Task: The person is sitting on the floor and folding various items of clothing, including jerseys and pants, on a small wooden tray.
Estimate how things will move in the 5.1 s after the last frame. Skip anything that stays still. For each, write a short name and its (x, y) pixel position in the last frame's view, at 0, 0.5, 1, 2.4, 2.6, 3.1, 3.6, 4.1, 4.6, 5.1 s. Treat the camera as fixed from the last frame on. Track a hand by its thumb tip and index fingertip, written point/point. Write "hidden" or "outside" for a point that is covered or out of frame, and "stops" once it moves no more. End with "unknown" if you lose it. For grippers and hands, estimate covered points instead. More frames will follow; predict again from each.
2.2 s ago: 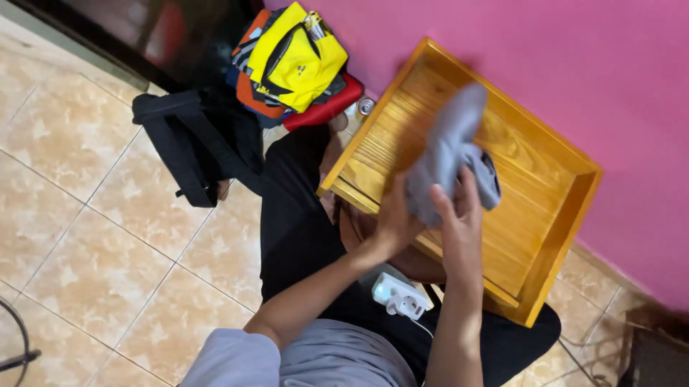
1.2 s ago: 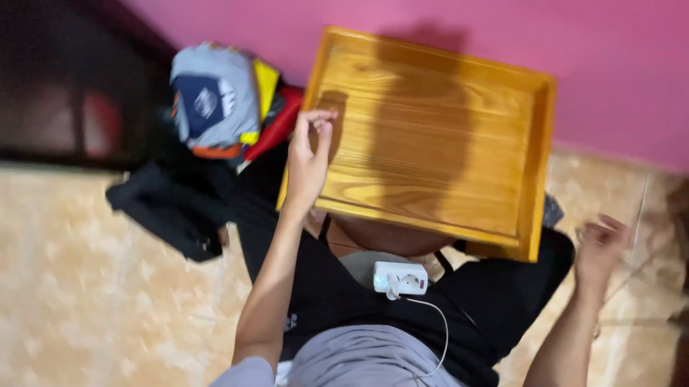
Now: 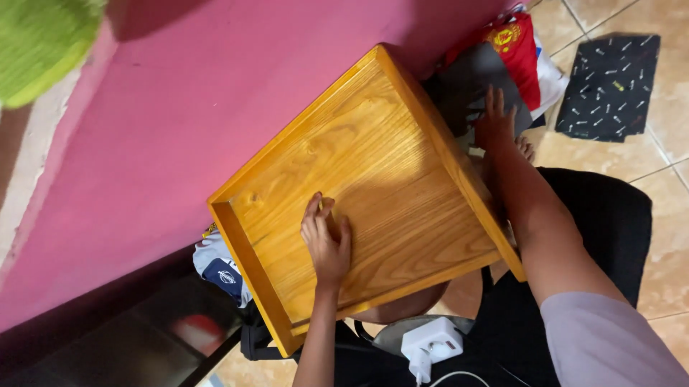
olive green shirt: (450, 102) (453, 108) (480, 112) (316, 325) (290, 380) outside outside outside outside outside
left hand: (346, 219)/(335, 204) (341, 221)/(337, 208) (326, 235)/(323, 218) (315, 333)/(298, 330) (275, 363)/(275, 357) outside outside outside outside outside
right hand: (472, 131)/(486, 115) (459, 111)/(467, 103) (478, 75)/(502, 70) (424, 293)/(426, 288) (408, 324)/(407, 312) outside outside outside outside outside

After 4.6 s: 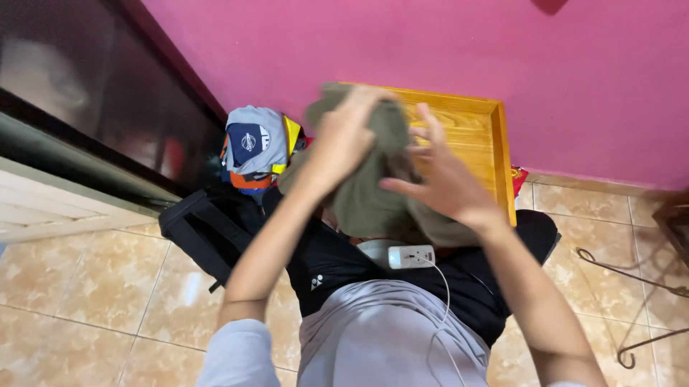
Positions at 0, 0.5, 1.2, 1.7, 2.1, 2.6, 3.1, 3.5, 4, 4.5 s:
olive green shirt: (371, 172) (425, 140) (420, 66) (437, 129) (415, 178) (407, 143) (411, 150) (407, 166) (414, 160) (419, 159)
left hand: (358, 139)/(395, 100) (461, 221)/(431, 179) outside (268, 153)/(279, 108) (285, 241)/(307, 219) (286, 149)/(285, 145) (304, 177)/(307, 184) (288, 200)/(285, 199) (309, 165)/(306, 171) (308, 166)/(311, 166)
right hand: (385, 188)/(422, 107) (528, 35)/(491, 21) outside (655, 218)/(644, 184) (539, 274)/(530, 267) (523, 129)/(525, 131) (519, 171)/(523, 179) (540, 218)/(554, 228) (504, 151)/(514, 155) (525, 146)/(528, 147)

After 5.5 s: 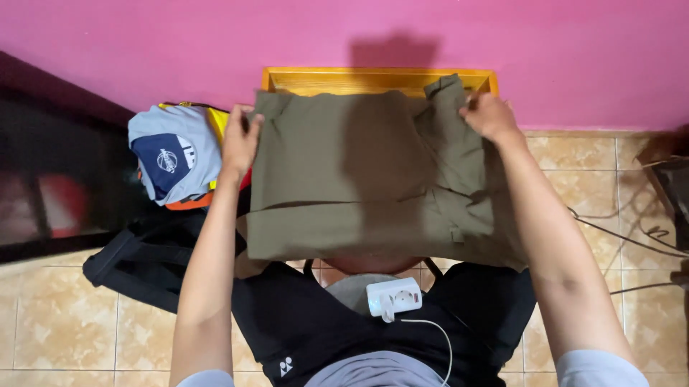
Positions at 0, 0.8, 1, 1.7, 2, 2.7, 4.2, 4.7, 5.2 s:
olive green shirt: (377, 177) (384, 168) (389, 180) (388, 208) (384, 208) (384, 202) (413, 184) (410, 179) (445, 188)
left hand: (260, 113)/(254, 106) (248, 95)/(244, 85) (238, 166)/(236, 169) (242, 235)/(239, 234) (242, 238)/(241, 234) (247, 158)/(251, 164) (355, 244)/(344, 217) (300, 241)/(277, 233) (417, 270)/(403, 252)
right hand: (459, 106)/(468, 107) (532, 63)/(546, 53) (579, 119)/(594, 116) (556, 173)/(548, 161) (517, 190)/(520, 171) (494, 150)/(508, 142) (343, 188)/(350, 176) (346, 213)/(363, 186) (356, 245)/(377, 220)

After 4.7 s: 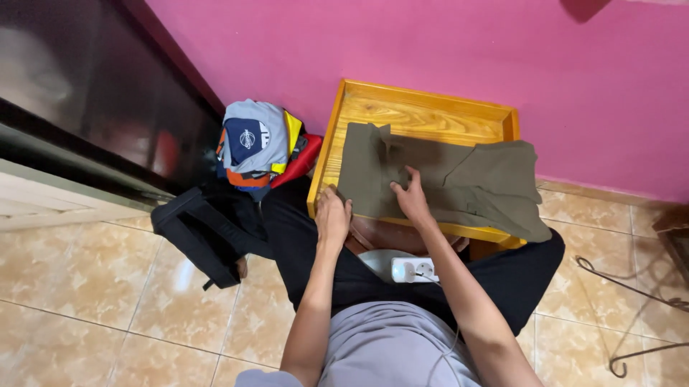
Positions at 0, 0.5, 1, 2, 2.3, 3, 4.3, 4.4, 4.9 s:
olive green shirt: (441, 181) (469, 180) (465, 182) (441, 187) (461, 185) (421, 158) (244, 120) stops
left hand: (349, 201)/(331, 192) (449, 207)/(438, 196) (414, 200)/(399, 207) (408, 181)/(396, 169) (498, 232)/(507, 211) (401, 185)/(371, 168) (307, 142)/(305, 142) (326, 145)/(320, 144) (352, 145)/(337, 147)
right hand: (391, 184)/(406, 167) (395, 208)/(414, 194) (431, 202)/(426, 203) (473, 214)/(489, 215) (504, 216)/(484, 207) (377, 193)/(369, 176) (584, 224)/(586, 222) (581, 241)/(577, 240) (505, 236)/(504, 231)

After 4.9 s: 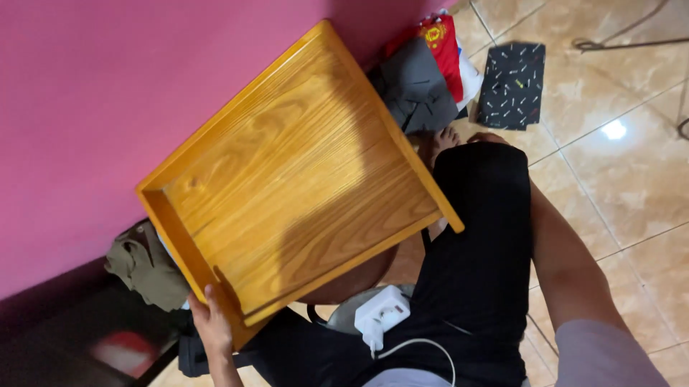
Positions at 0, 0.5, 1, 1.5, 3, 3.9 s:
dark grey shirt: (418, 86) (418, 86) (412, 91) (434, 90) outside outside
left hand: (207, 286)/(205, 283) (203, 297)/(187, 295) (200, 296)/(191, 295) (207, 303)/(210, 302) outside outside
right hand: (467, 142)/(463, 133) (442, 131)/(428, 122) (445, 117)/(435, 107) (473, 102)/(470, 99) outside/(285, 372) outside

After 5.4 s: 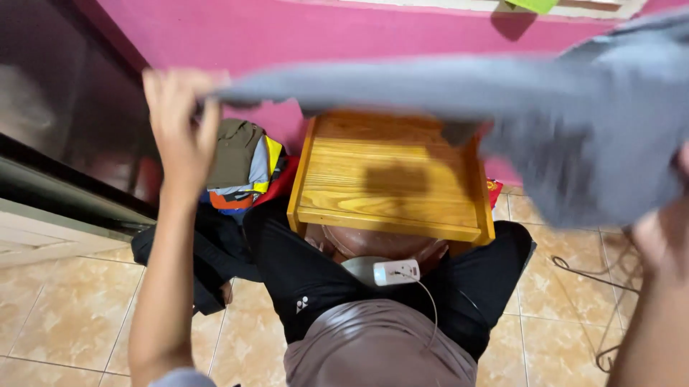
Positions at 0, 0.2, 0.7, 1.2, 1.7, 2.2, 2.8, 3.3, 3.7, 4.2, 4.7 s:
dark grey shirt: (517, 113) (435, 172) (388, 187) (389, 158) (392, 152) (391, 163) (391, 162) (396, 170) (404, 174) (402, 183) (396, 186)
left hand: (212, 96)/(225, 91) (256, 207)/(264, 197) (274, 247)/(277, 244) (300, 143)/(291, 135) (295, 163)/(287, 165) (308, 178)/(303, 161) (297, 156)/(298, 149) (314, 128)/(316, 113) (305, 176)/(317, 168) (309, 167)/(312, 157) (307, 165)/(305, 151)
right hand: (674, 150)/(663, 122) (559, 253)/(564, 230) (498, 286)/(497, 287) (514, 179)/(526, 172) (495, 170)/(504, 176) (496, 184)/(504, 184) (497, 166)/(508, 166) (472, 124)/(474, 118) (493, 159)/(498, 150) (490, 166)/(499, 161) (503, 164)/(502, 178)

